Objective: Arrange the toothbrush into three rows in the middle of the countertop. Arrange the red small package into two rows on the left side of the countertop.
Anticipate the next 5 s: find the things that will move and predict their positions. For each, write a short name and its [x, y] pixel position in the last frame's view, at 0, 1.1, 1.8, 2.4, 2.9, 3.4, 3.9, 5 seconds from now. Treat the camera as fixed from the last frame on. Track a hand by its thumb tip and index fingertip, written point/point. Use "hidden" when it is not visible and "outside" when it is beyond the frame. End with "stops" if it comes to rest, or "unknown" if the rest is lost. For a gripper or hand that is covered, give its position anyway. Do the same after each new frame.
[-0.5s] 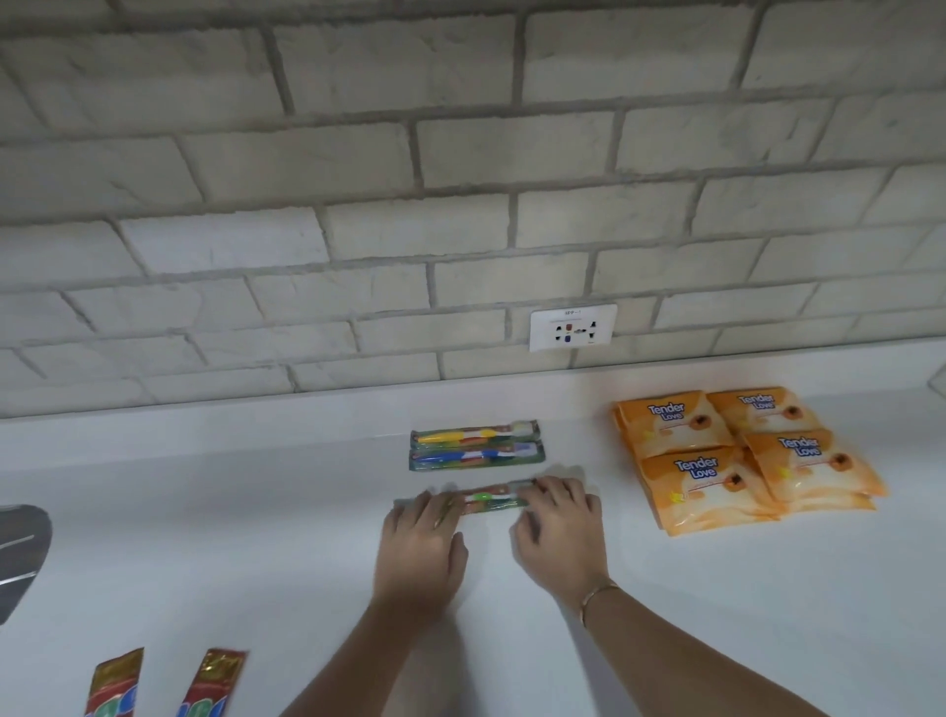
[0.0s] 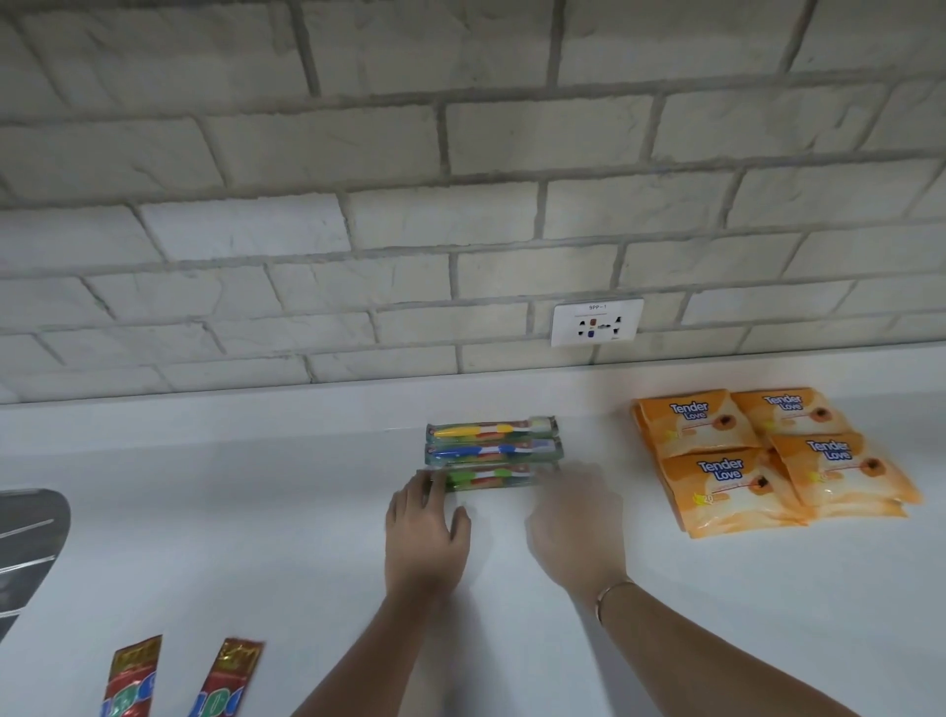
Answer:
small red sachet: hidden hidden hidden hidden hidden outside outside [350, 486]
left hand: [458, 511]/[442, 477] [471, 508]/[448, 479] [472, 507]/[440, 466] [470, 505]/[445, 476] [436, 527]/[431, 508] outside/[303, 714] outside [348, 505]/[340, 488]
right hand: [544, 513]/[541, 478] [540, 511]/[545, 482] [540, 506]/[549, 474] [542, 507]/[551, 477] [553, 527]/[552, 496] outside/[421, 711] outside [436, 581]/[448, 543]

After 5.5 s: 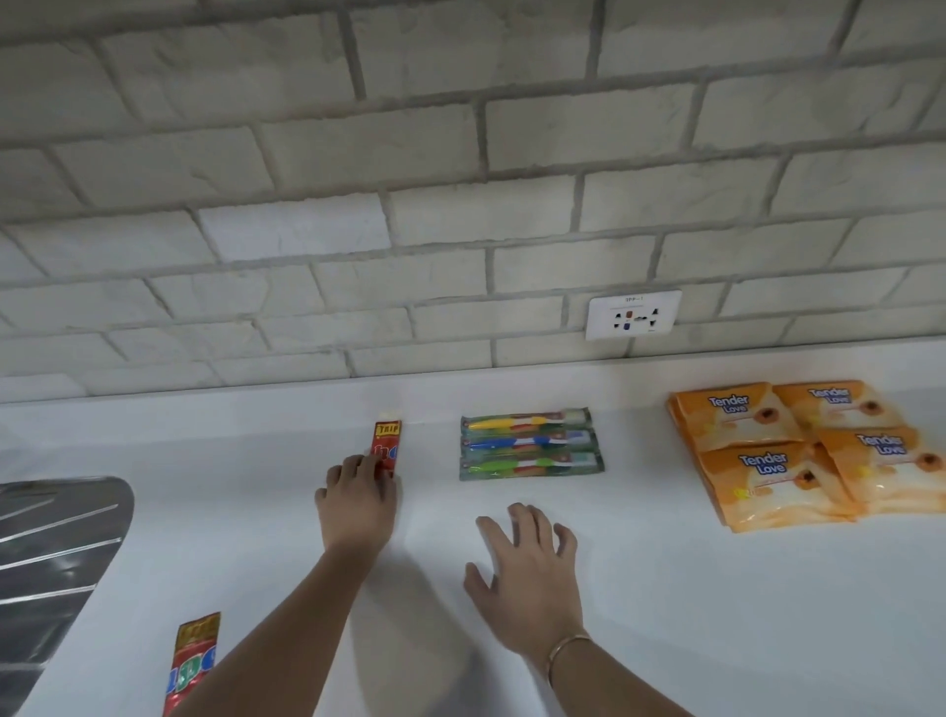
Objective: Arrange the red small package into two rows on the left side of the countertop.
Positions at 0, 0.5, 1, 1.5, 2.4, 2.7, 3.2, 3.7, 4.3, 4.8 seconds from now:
small red sachet: hidden hidden hidden [276, 671] [366, 450] stops
small red sachet: [191, 664] [191, 664] [191, 664] [191, 664] [191, 664] [191, 664] [233, 599] [272, 539] [331, 462] [337, 452]
left hand: [384, 482]/[375, 470] [386, 480]/[383, 470] [354, 491]/[356, 477] [268, 691]/[280, 674] [362, 464]/[363, 443] [357, 462]/[351, 445] [232, 617]/[226, 612] [301, 576]/[293, 555] [342, 497]/[335, 487] [352, 496]/[340, 479]

